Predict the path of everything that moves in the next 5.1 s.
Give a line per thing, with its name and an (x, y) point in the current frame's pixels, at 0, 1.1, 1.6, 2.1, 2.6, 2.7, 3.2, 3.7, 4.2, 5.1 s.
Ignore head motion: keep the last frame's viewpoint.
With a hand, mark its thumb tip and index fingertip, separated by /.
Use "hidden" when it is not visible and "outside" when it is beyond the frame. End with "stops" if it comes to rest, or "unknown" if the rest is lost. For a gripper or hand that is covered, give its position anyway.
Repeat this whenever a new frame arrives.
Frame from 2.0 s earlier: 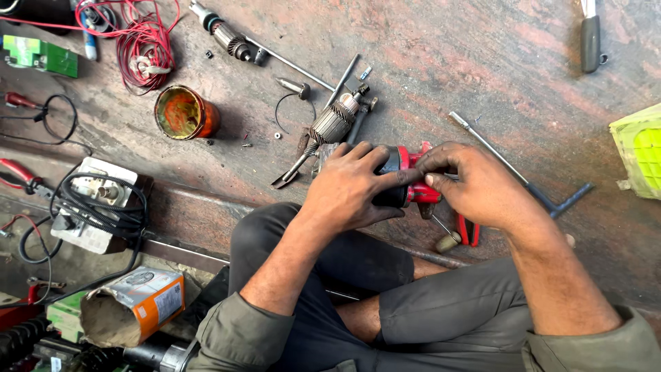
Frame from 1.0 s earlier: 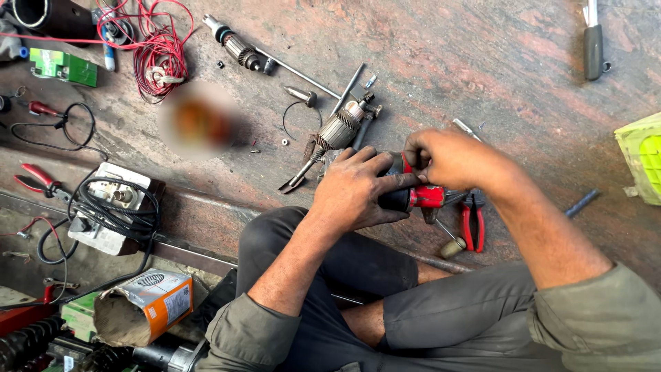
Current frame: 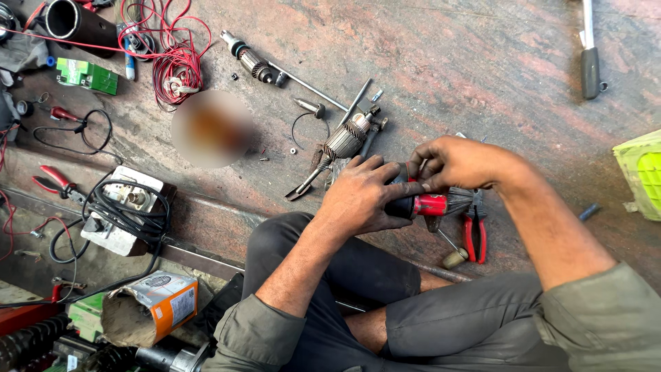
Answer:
red and black starter motor: (401, 194) (402, 191) (402, 194) (404, 195) (406, 194) (408, 192) (393, 188) (372, 196) (405, 191) (396, 185)
small metal screw: (264, 159) (264, 159) (264, 159) (264, 159) (264, 159) (264, 159) (264, 159) hidden hidden (423, 198)
left hand: (405, 227)/(422, 186) (405, 226)/(421, 185) (405, 225)/(420, 186) (401, 226)/(422, 186) (407, 226)/(429, 187) (410, 225)/(429, 185) (450, 212)/(455, 192) (437, 210)/(438, 171) (395, 204)/(409, 171) (387, 202)/(403, 160)
right hand: (426, 190)/(415, 177) (426, 189)/(409, 174) (426, 181)/(416, 169) (432, 187)/(414, 171) (438, 179)/(431, 169) (438, 176)/(430, 165) (295, 155)/(283, 147) (290, 160)/(287, 160) (455, 170)/(461, 158) (432, 206)/(436, 207)

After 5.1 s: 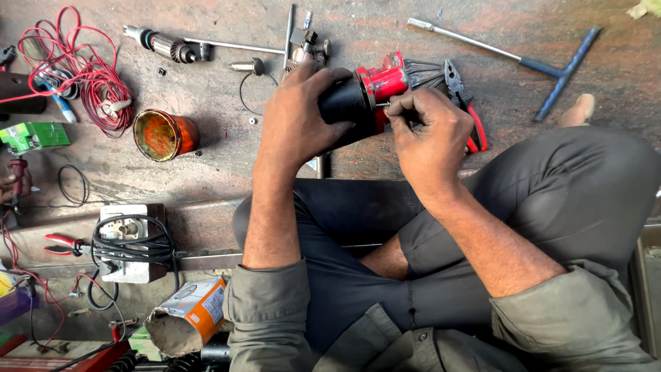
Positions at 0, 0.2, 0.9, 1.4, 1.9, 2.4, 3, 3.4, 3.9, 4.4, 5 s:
red and black starter motor: (349, 103) (350, 104) (348, 106) (354, 104) (355, 102) (359, 99) (363, 97) stops
left hand: (349, 127)/(343, 73) (348, 127)/(341, 73) (348, 126)/(340, 74) (352, 125)/(345, 74) (354, 120)/(346, 73) (366, 121)/(361, 53) (373, 113)/(371, 63) stops
right hand: (395, 109)/(397, 107) (397, 109)/(399, 107) (393, 107)/(399, 100) (392, 105)/(404, 95) (391, 103)/(406, 92) (392, 100)/(419, 74) (394, 99)/(420, 70) (391, 98)/(410, 74) (391, 98)/(413, 76) (390, 97)/(410, 72) (390, 97)/(415, 64)

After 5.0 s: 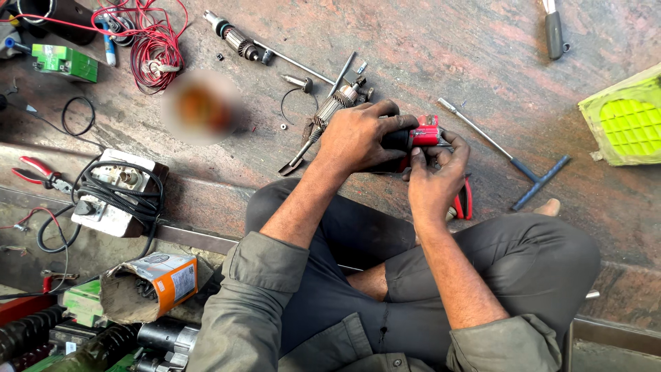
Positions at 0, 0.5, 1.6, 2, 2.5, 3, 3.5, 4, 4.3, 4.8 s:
red and black starter motor: (397, 142) (397, 141) (396, 141) (395, 141) (395, 148) (382, 145) (392, 143) stops
long silver T-handle wrench: (299, 65) (299, 65) (299, 65) (299, 65) (299, 65) (298, 61) outside (609, 84) (542, 134) (526, 145)
left hand: (399, 155)/(414, 120) (400, 156)/(414, 119) (400, 153)/(414, 119) (401, 154)/(414, 117) (401, 167)/(420, 121) (412, 151)/(425, 135) (400, 166)/(419, 122) (402, 159)/(411, 123) (404, 163)/(408, 127) (410, 162)/(401, 130)
right hand: (415, 151)/(443, 133) (417, 150)/(442, 134) (416, 151)/(448, 131) (413, 150)/(435, 130) (371, 66)/(369, 57) (321, 81)/(315, 57) outside (655, 106)/(644, 105) (616, 135)/(610, 126) (594, 145)/(587, 133)

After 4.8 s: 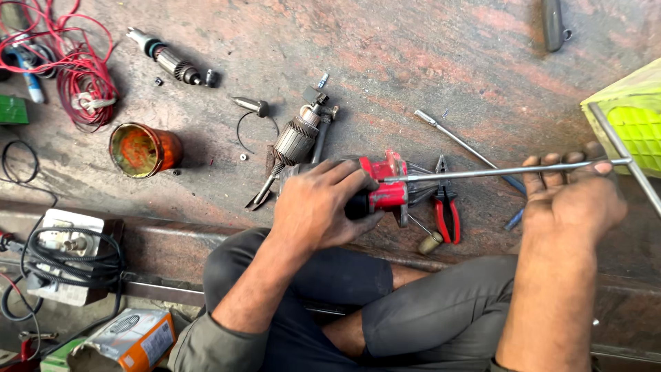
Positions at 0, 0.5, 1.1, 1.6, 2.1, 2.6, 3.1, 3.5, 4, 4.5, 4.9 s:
long silver T-handle wrench: (516, 170) (498, 175) (485, 173) (493, 170) (503, 161) (501, 169) (504, 168) (505, 175) (505, 174) (500, 177) (496, 180)
right hand: (597, 165)/(589, 151) (571, 171)/(566, 156) (554, 168)/(549, 160) (557, 162)/(596, 155) (602, 120)/(615, 109) (578, 142)/(564, 129) (570, 131)/(563, 134) (565, 130)/(557, 136) (565, 136)/(553, 145) (559, 142)/(546, 154) (561, 141)/(545, 156)

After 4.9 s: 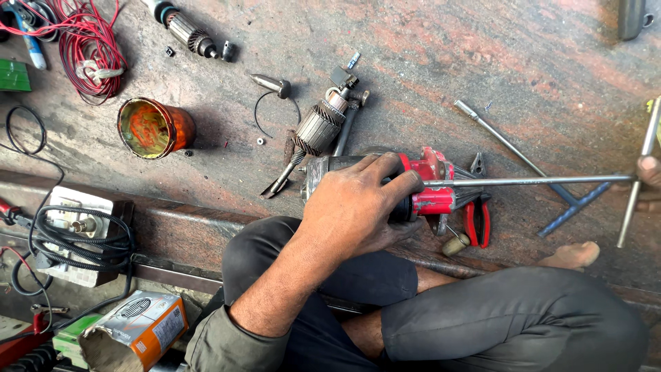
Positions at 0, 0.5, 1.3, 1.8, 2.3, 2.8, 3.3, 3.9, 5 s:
red and black starter motor: (393, 187) (392, 191) (392, 183) (386, 179) (389, 181) (388, 182) (389, 183) (388, 183) (393, 152)
long silver T-handle wrench: (537, 181) (551, 172) (616, 204) (586, 125) (558, 135) (559, 149) (552, 141) (493, 202) (487, 275)
left hand: (408, 227)/(413, 184) (398, 227)/(411, 180) (414, 190)/(411, 165) (407, 189)/(402, 160) (409, 197)/(406, 165) (423, 197)/(409, 164) (421, 197)/(411, 167) (421, 195)/(418, 146) (402, 187)/(402, 136)
right hand: (616, 142)/(592, 156) (644, 148)/(612, 165) outside outside outside outside outside (553, 123)/(571, 118) (430, 147)/(426, 136)

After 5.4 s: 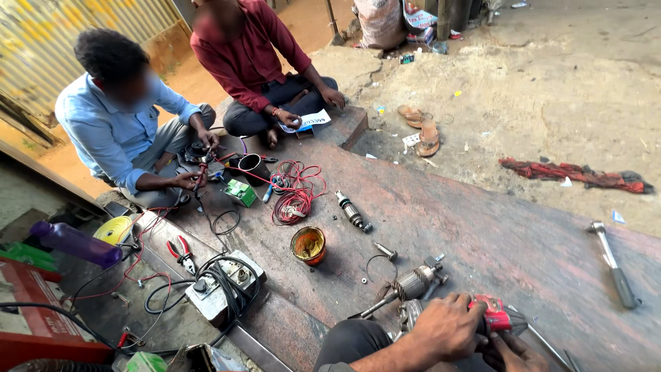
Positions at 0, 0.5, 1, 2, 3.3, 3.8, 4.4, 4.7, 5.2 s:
right hand: (490, 325)/(487, 321) (487, 324)/(479, 319) (488, 326)/(483, 324) (490, 329)/(489, 321) (496, 343)/(489, 338) stops

